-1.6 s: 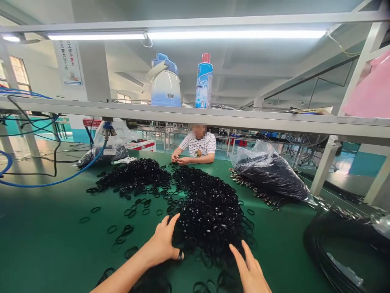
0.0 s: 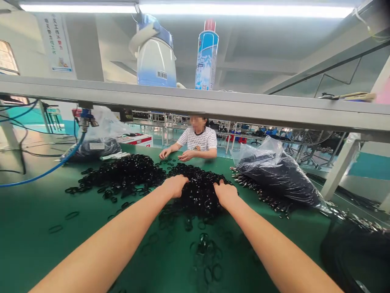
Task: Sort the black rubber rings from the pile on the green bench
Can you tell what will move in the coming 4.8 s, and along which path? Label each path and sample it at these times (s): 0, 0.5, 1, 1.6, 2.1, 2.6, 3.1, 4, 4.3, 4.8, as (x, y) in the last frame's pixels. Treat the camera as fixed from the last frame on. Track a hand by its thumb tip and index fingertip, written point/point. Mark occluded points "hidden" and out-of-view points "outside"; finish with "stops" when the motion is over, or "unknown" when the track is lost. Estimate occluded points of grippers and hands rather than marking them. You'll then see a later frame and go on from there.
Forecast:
large pile of black rubber rings: (199, 190) (204, 196) stops
left hand: (190, 186)/(190, 181) outside/(78, 286) outside outside outside outside outside outside outside outside
right hand: (215, 193)/(215, 186) outside outside outside outside unknown

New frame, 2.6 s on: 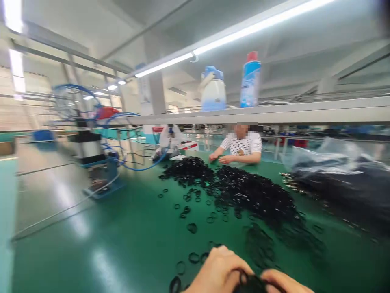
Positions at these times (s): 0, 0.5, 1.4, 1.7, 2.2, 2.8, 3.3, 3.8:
small heap of black rubber rings: (249, 283) outside (260, 288) stops
black rubber ring: hidden (256, 278) (255, 282) (259, 280) (239, 250) hidden hidden hidden
left hand: (237, 274)/(257, 278) (259, 281)/(273, 288) (267, 278)/(270, 282) (271, 277)/(263, 278) (246, 253)/(250, 259) (237, 258)/(242, 259) (267, 269)/(266, 282) (272, 285)/outside

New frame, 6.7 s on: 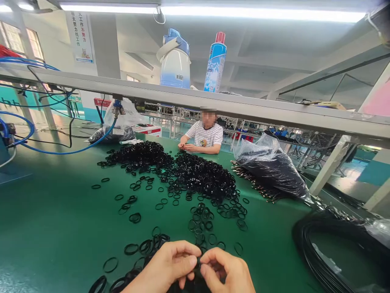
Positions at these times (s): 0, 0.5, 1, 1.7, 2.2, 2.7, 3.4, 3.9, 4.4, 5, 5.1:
small heap of black rubber rings: (174, 277) (174, 277) (174, 277) (174, 277) (180, 275) (182, 276) (179, 283) stops
black rubber ring: (199, 261) (189, 241) hidden hidden hidden hidden hidden hidden hidden hidden hidden
black rubber ring: hidden hidden hidden hidden hidden (194, 255) (193, 256) (196, 254) (193, 254) (198, 271) (195, 272)
left hand: (201, 252)/(202, 261) (193, 241)/(190, 242) (198, 258)/(202, 267) (189, 235)/(185, 249) (173, 247)/(179, 238) (189, 242)/(186, 255) (197, 252)/(197, 263) (190, 261)/(195, 251) (189, 247)/(197, 248) (197, 269)/(200, 276) (194, 272)/(198, 280)
right hand: (205, 267)/(199, 270) (220, 250)/(213, 254) (201, 262)/(204, 267) (218, 250)/(218, 250) (205, 263)/(192, 251) (204, 258)/(197, 247) (200, 269)/(195, 260) (209, 261)/(203, 264) unknown

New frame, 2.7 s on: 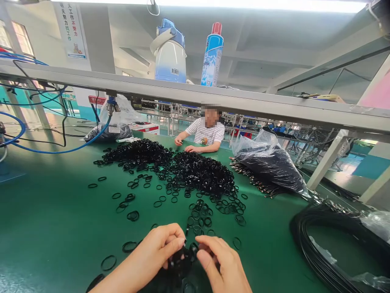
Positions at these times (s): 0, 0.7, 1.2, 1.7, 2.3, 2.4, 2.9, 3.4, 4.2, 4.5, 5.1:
small heap of black rubber rings: (177, 274) (173, 281) (173, 281) (173, 281) (173, 281) (173, 281) (173, 281) (173, 281) (171, 277) (170, 285) (182, 285)
black rubber ring: (191, 251) (191, 253) (193, 251) (191, 251) (196, 267) (193, 268) hidden hidden hidden hidden hidden
left hand: (186, 239)/(183, 252) (195, 248)/(194, 260) (188, 258)/(193, 248) (187, 244)/(194, 244) (195, 265)/(198, 272) (192, 268)/(196, 275) (175, 246)/(190, 239) (188, 248)/(193, 256) (176, 241)/(187, 236) (173, 263)/(175, 267) (192, 259)/(192, 265)
right hand: (202, 254)/(195, 243) (197, 264)/(193, 256) (207, 257)/(200, 260) unknown

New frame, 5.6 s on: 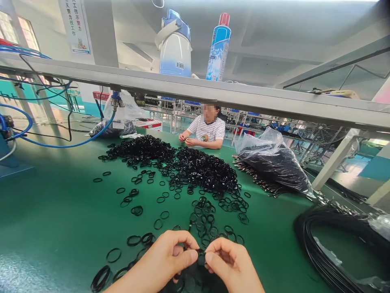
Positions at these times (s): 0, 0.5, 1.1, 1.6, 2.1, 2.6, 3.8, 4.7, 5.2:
left hand: (199, 252)/(199, 258) (198, 256)/(197, 258) (194, 259)/(194, 265) (204, 243)/(196, 253) (207, 259)/(199, 263) (197, 251)/(194, 260) (184, 236)/(192, 235) (197, 254)/(203, 258) (205, 250)/(199, 256)
right hand: (206, 255)/(206, 263) (206, 257)/(204, 265) (217, 250)/(214, 256) (199, 262)/(200, 252) (211, 253)/(211, 255) (206, 248)/(210, 262) (210, 247)/(206, 255) (209, 248)/(209, 248) (215, 242)/(216, 243)

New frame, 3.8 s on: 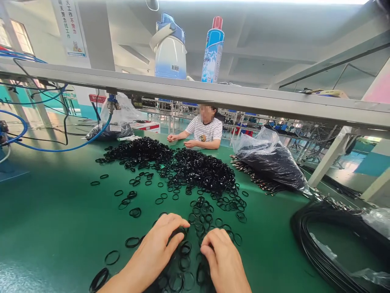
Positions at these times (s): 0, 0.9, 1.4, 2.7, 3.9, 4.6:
black rubber ring: hidden (191, 254) (191, 252) (189, 249) (194, 255) (194, 266)
left hand: (183, 236)/(190, 235) (195, 253)/(201, 258) (203, 249)/(197, 255) (198, 245)/(195, 241) (201, 252)/(200, 259) (190, 267)/(195, 269)
right hand: (208, 246)/(205, 255) (207, 247)/(207, 248) (213, 242)/(214, 243) (219, 243)/(211, 232) (213, 254)/(204, 259) (209, 260)/(203, 267)

